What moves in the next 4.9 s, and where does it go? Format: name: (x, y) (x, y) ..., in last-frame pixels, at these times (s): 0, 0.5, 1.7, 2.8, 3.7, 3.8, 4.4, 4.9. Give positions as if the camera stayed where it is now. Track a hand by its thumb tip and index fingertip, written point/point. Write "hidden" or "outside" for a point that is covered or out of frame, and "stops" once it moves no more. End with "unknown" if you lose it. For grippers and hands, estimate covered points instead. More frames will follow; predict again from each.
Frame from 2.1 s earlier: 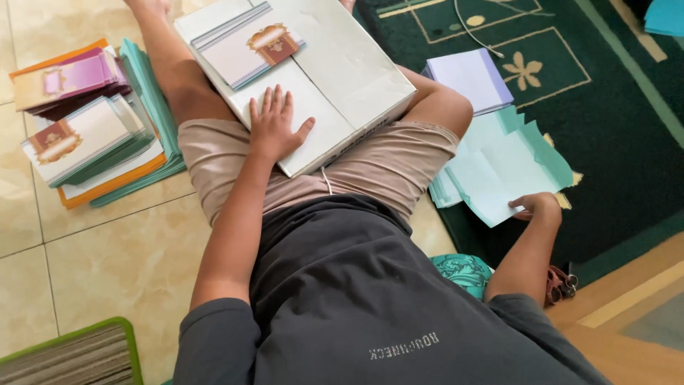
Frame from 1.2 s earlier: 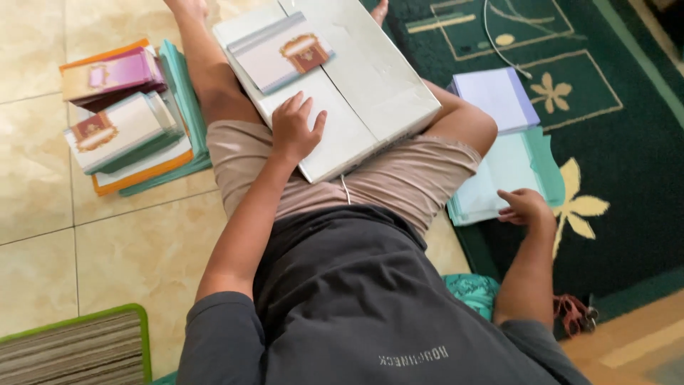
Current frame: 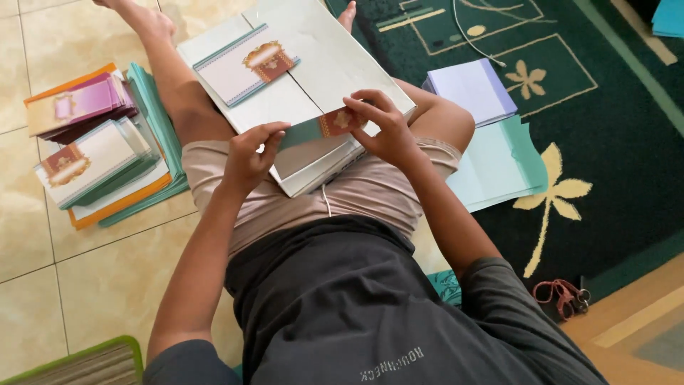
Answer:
teal folding invitation card: (314, 129) (322, 151) (320, 153) (325, 146) (323, 149) stops
left hand: (282, 135)/(288, 127) (282, 137)/(258, 109) (274, 118)/(265, 92) (320, 162)/(320, 139) (304, 153)/(283, 125) (303, 155)/(284, 125) (356, 182)/(340, 152) (300, 136)/(282, 115)
right hand: (346, 126)/(340, 102) (350, 117)/(356, 85) (322, 193)/(318, 169) (314, 115)/(325, 88) (279, 138)/(290, 113) (274, 140)/(282, 113) (325, 118)/(347, 91) (321, 145)/(327, 118)

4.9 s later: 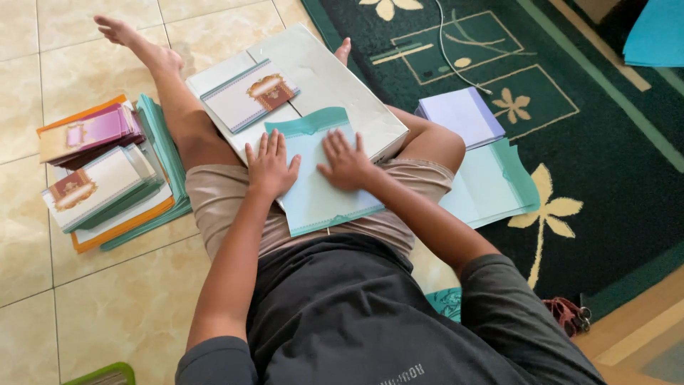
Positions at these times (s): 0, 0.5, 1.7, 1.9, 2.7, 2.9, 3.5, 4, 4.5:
left hand: (298, 157)/(280, 137) (298, 160)/(280, 141) (299, 144)/(280, 124) (299, 149)/(281, 127) (307, 150)/(288, 130) (305, 146)/(287, 127) (315, 150)/(297, 126) (291, 152)/(270, 129) (315, 162)/(290, 140)
right hand: (318, 165)/(324, 139) (325, 135)/(330, 113) (310, 144)/(307, 127) (311, 141)/(311, 122) (310, 134)/(313, 115) (309, 139)/(317, 118) (314, 127)/(321, 105) (287, 151)/(282, 133) (325, 142)/(335, 119)

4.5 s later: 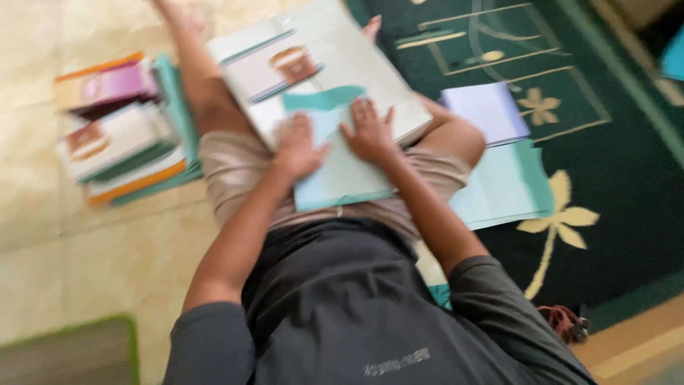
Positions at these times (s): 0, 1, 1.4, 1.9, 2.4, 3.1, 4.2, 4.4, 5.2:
teal folding invitation card: (337, 148) (362, 164) (465, 133) (508, 203) (496, 187) (490, 186) stops
teal folding invitation card: (271, 66) (271, 66) (271, 66) (271, 66) (271, 66) (273, 74) (313, 116) (318, 121) (346, 119)
left hand: (330, 144)/(306, 120) (354, 163)/(330, 136) (337, 138)/(328, 115) (341, 145)/(340, 136) (343, 150)/(340, 143) (291, 115)/(281, 101) (304, 150)/(296, 126) (302, 154)/(299, 121) (327, 135)/(340, 115)
right hand: (341, 125)/(353, 103) (387, 166)/(403, 133) (492, 147)/(507, 119) (521, 232)/(537, 229) (491, 205)/(509, 202) (472, 189)/(493, 172) (359, 106)/(356, 93) (371, 116)/(364, 96) (370, 102)/(369, 107)

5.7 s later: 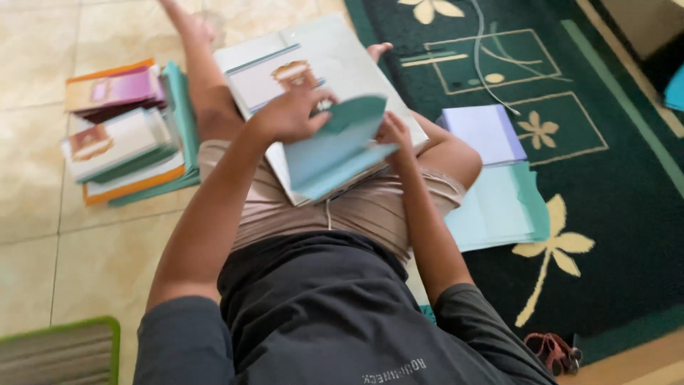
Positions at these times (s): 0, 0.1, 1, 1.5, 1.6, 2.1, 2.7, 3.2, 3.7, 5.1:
teal folding invitation card: (337, 147) (357, 148) (325, 155) (323, 160) (325, 163) (327, 160) (333, 160) (341, 161) (342, 160) (330, 161)
left hand: (324, 119)/(331, 106) (327, 111)/(340, 90) (326, 151)/(317, 122) (326, 162)/(314, 137) (326, 163)/(314, 139) (308, 134)/(290, 112) (318, 153)/(299, 120) (324, 147)/(302, 121) (324, 141)/(304, 116) (303, 149)/(301, 130)
right hand: (381, 116)/(382, 114) (379, 118)/(378, 116) (351, 156)/(366, 118) (318, 141)/(329, 120) (316, 131)/(329, 110) (319, 132)/(333, 108) (311, 141)/(302, 124) (357, 122)/(378, 105) (357, 119)/(376, 102) (345, 161)/(354, 140)

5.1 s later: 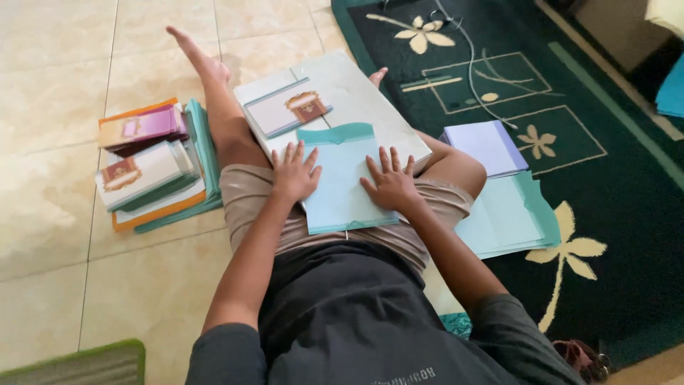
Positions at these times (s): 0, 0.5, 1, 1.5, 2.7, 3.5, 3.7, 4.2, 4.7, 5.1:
teal folding invitation card: (345, 179) (347, 178) (345, 176) (339, 179) (526, 226) (500, 216) stops
teal folding invitation card: (286, 108) (286, 108) (286, 108) (286, 108) (286, 108) (286, 108) (286, 108) (286, 105) (285, 112) (332, 140)
left hand: (319, 169)/(316, 151) (322, 169)/(318, 152) (328, 164)/(319, 144) (316, 153)/(305, 135) (323, 152)/(321, 142) (325, 158)/(323, 148) (322, 157)/(320, 146) (287, 135)/(276, 120) (282, 128)/(278, 134) (296, 134)/(304, 125)
right hand: (360, 178)/(367, 157) (341, 141)/(352, 121) (339, 140)/(351, 122) (357, 189)/(370, 166) (518, 269)/(540, 252) (487, 218)/(508, 212) (468, 219)/(484, 194) (488, 199)/(496, 197) (411, 142)/(413, 133) (361, 156)/(378, 112)

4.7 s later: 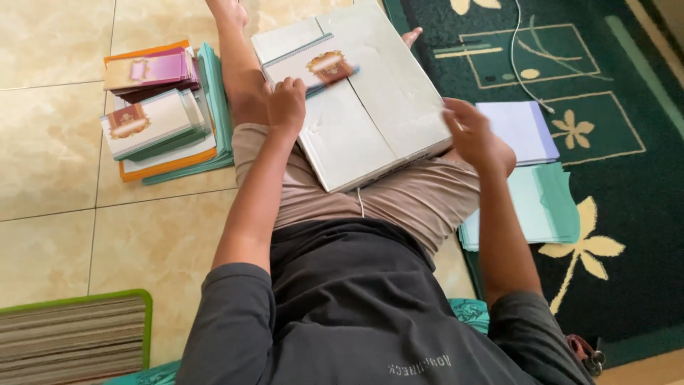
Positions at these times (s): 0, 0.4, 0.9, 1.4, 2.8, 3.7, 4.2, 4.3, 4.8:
teal folding invitation card: (309, 68) (364, 106) (375, 134) (372, 112) (359, 143) (370, 140) (365, 147) stops
left hand: (303, 86)/(298, 92) (324, 94)/(334, 85) (354, 113)/(348, 121) (346, 94)/(345, 88) (326, 109)/(310, 59) (367, 163)/(363, 139) (363, 139)/(349, 113) (361, 124)/(341, 100) (373, 160)/(347, 131)
right hand: (443, 115)/(446, 104) (389, 125)/(415, 77) (410, 118)/(435, 89) (388, 142)/(413, 93) (383, 192)/(387, 177) (357, 140)/(362, 124) (361, 109)/(377, 91) (360, 109)/(376, 91) (357, 113)/(373, 93)

